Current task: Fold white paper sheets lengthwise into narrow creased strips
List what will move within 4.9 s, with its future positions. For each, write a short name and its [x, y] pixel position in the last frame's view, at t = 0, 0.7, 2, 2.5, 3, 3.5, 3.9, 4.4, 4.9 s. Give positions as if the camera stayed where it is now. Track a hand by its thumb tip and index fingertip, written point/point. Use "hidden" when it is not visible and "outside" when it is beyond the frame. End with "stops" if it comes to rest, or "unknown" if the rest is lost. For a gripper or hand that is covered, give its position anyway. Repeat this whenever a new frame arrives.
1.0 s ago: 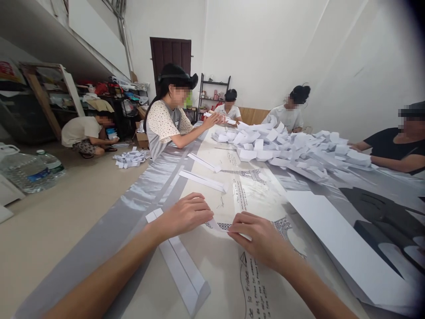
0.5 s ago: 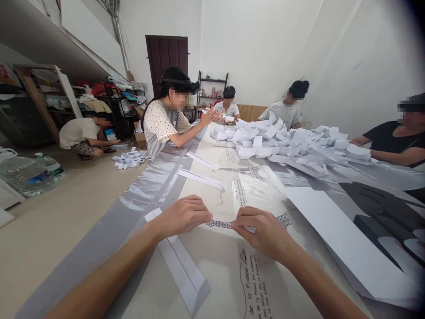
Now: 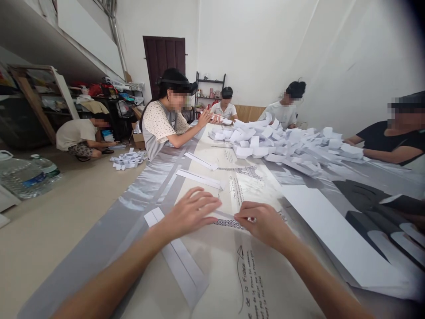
white paper strip: [226, 216] [225, 229] [232, 208] [232, 218] [226, 219] [227, 225] [223, 214] [250, 205] [242, 242]
folded white paper strip with center seam: [173, 254] [173, 254] [173, 254] [184, 247] [200, 226] [211, 230] [201, 227] [210, 222] [200, 234]
left hand: [213, 215]/[219, 204] [214, 219]/[215, 220] [184, 197]/[181, 203] [185, 213]/[186, 225] [194, 203]/[199, 199] [198, 208]/[200, 191] [185, 205]/[198, 187] [210, 222]/[218, 218] [205, 214]/[213, 216]
right hand: [239, 216]/[240, 229] [232, 222]/[232, 231] [253, 213]/[255, 225] [240, 221]/[231, 212] [231, 225]/[229, 222] [232, 220]/[227, 224] [249, 213]/[239, 216] [267, 188]/[262, 188] [231, 222]/[226, 205]

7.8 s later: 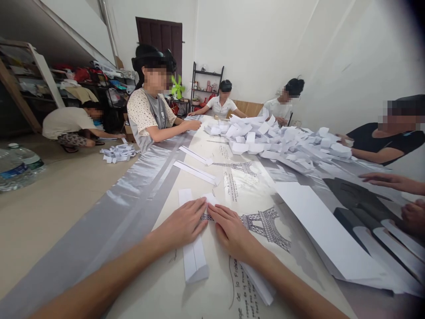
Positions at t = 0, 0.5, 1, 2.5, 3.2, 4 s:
right hand: [219, 224]/[205, 208] [229, 247]/[218, 223] [233, 250]/[216, 227] [236, 251]/[220, 235] [245, 264]/[226, 244] [245, 264]/[226, 246]

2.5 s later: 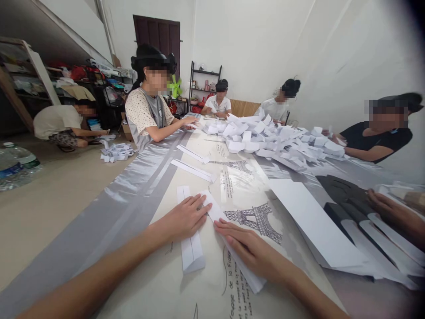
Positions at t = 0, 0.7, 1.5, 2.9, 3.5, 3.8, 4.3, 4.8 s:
white paper strip: [229, 237] [230, 236] [230, 239] [231, 240] [229, 239] [227, 239] [227, 235] [227, 191]
left hand: [207, 218]/[213, 207] [210, 217]/[212, 207] [211, 220]/[213, 207] [210, 221]/[214, 209] [208, 224]/[212, 207] [207, 225]/[210, 204] [209, 219]/[208, 206] [203, 201]/[203, 211]
right hand: [229, 244]/[214, 229] [238, 255]/[220, 237] [238, 255]/[220, 239] [226, 225]/[215, 220] [227, 229]/[222, 231] [227, 231]/[223, 234] [229, 233]/[230, 242] [246, 184]/[239, 173]

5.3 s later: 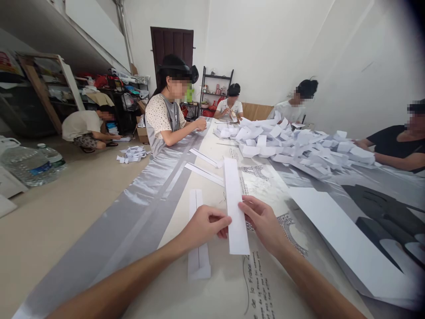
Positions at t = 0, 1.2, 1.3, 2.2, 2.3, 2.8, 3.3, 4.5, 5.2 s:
white paper strip: [235, 206] [229, 238] [229, 240] [228, 237] [229, 238] [229, 237] [229, 240] [226, 238] [230, 237]
left hand: [234, 219]/[230, 234] [214, 218]/[215, 216] [215, 219]/[215, 217] [207, 209]/[212, 209] [210, 212]/[217, 212] [215, 218]/[223, 212] [210, 208]/[215, 202] [210, 210]/[214, 206] [223, 217]/[217, 203]
right hand: [239, 203]/[236, 201] [228, 233]/[217, 218] [226, 230]/[215, 221] [223, 233]/[216, 208] [223, 232]/[218, 207] [226, 230]/[219, 207] [223, 236]/[213, 212] [221, 240]/[211, 214] [245, 260]/[230, 233]

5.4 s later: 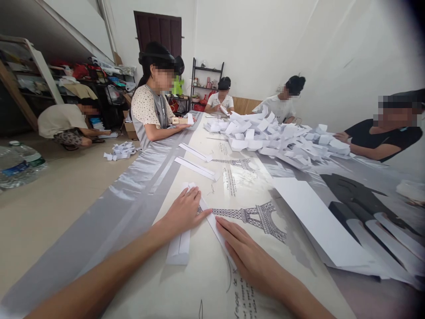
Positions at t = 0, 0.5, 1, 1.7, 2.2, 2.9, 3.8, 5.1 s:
folded white paper strip with center seam: [181, 222] [181, 222] [181, 222] [181, 222] [181, 222] [181, 222] [181, 222] [168, 228]
left hand: [212, 210]/[205, 195] [212, 211]/[204, 195] [211, 211]/[203, 195] [211, 211]/[204, 196] [212, 211]/[203, 197] [208, 205]/[200, 190] [200, 197]/[201, 189] [206, 214]/[201, 219]
right hand: [229, 244]/[215, 222] [232, 249]/[212, 230] [246, 278]/[229, 249] [250, 273]/[231, 260] [220, 231]/[214, 230] [239, 261]/[231, 256] [210, 205]/[215, 213] [218, 215]/[221, 223]

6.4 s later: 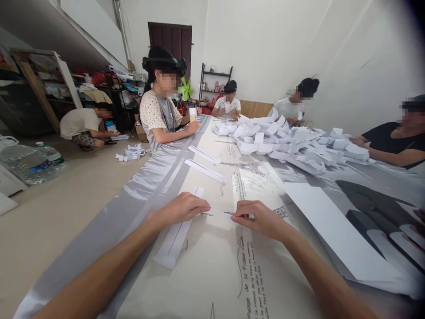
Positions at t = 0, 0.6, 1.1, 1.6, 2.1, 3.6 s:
white paper strip: [222, 219] [226, 205] [233, 200] [222, 195] [215, 194] [214, 208]
folded white paper strip with center seam: [181, 228] [181, 228] [181, 228] [197, 221] [199, 220] [199, 214]
left hand: [208, 207]/[206, 215] [194, 193]/[188, 202] [188, 186]/[186, 191] [201, 203]/[201, 191] [197, 200]/[195, 189] [198, 196]/[204, 189]
right hand: [235, 217]/[246, 229] [256, 208]/[264, 222] [266, 203]/[275, 218] [242, 206]/[237, 203] [236, 210]/[235, 206] [226, 224]/[216, 217]

